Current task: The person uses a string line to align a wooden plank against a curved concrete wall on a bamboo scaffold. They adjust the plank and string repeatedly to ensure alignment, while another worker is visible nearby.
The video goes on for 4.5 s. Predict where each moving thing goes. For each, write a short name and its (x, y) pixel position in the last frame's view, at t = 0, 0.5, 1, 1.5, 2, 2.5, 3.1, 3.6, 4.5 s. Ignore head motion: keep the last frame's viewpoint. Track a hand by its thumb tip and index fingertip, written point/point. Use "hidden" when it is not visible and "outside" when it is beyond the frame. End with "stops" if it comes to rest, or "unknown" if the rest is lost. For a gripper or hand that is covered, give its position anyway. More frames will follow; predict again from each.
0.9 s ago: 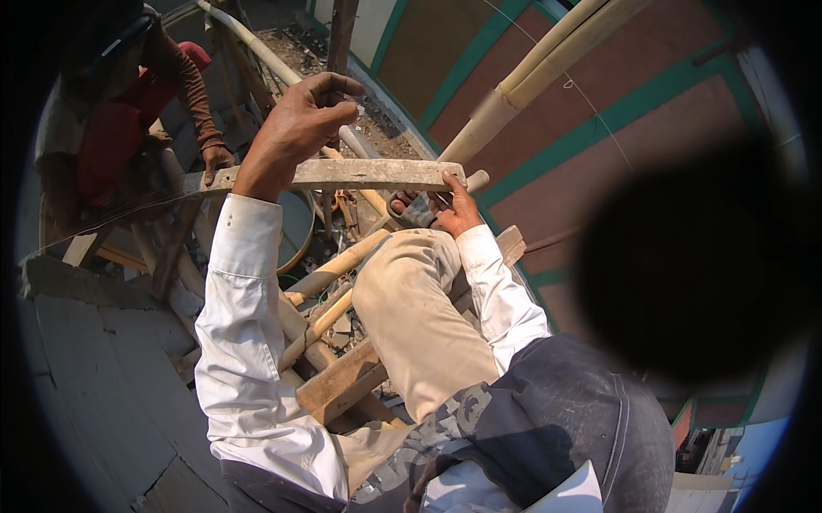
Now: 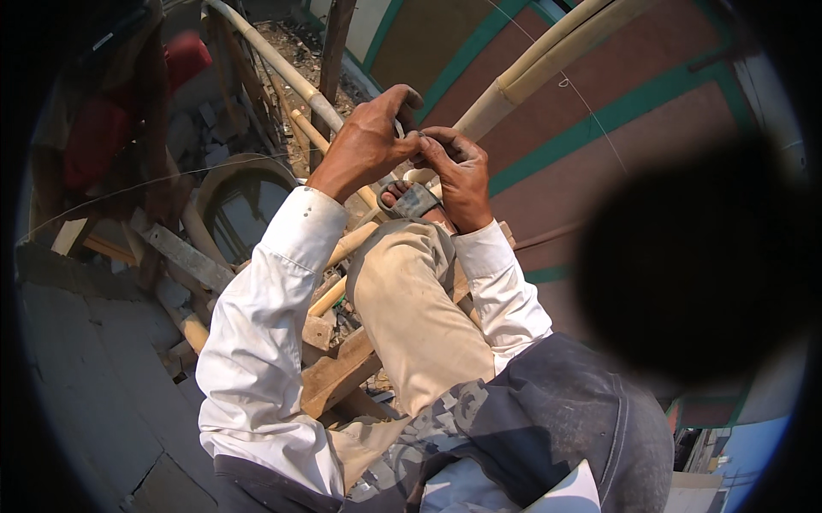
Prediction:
thin string line: (173, 177) (183, 175) (200, 171) (208, 171) (203, 171) (193, 174) stops
left hand: (420, 134)/(415, 104) (387, 134)/(375, 116) (372, 137)/(364, 126) (366, 133)/(357, 122) (357, 129)/(350, 119) (351, 131)/(343, 120) (351, 135)/(342, 124) (350, 135)/(342, 126) (335, 133)/(328, 128)
right hand: (427, 140)/(426, 133) (513, 82)/(519, 76) (509, 76)/(520, 74) (520, 83)/(529, 81) (516, 83)/(525, 79) (509, 76)/(520, 73) (508, 75)/(520, 72) (543, 102)/(551, 102) (517, 82)/(524, 77)

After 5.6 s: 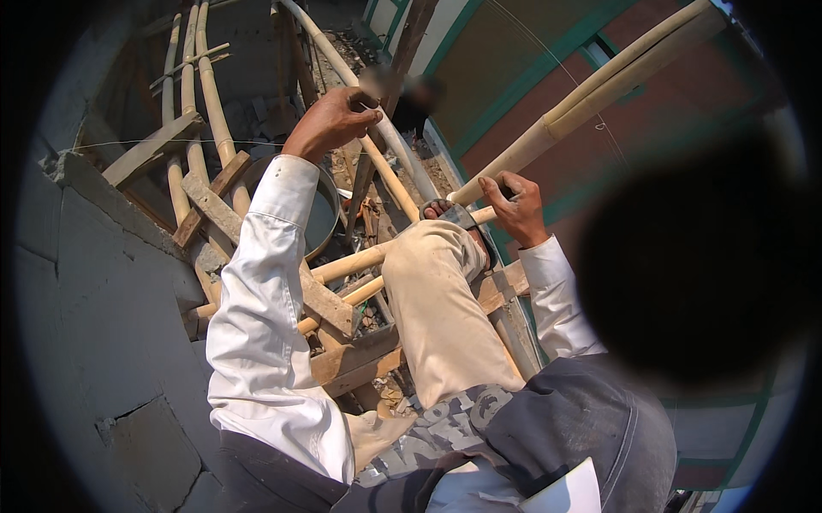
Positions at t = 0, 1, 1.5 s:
thin string line: (212, 141) (166, 140) (168, 116)
left hand: (378, 114)/(372, 113) (334, 112)/(328, 110) (321, 86)/(311, 80)
right hand: (482, 183)/(487, 185) (447, 222)/(430, 212) (477, 196)/(449, 195)

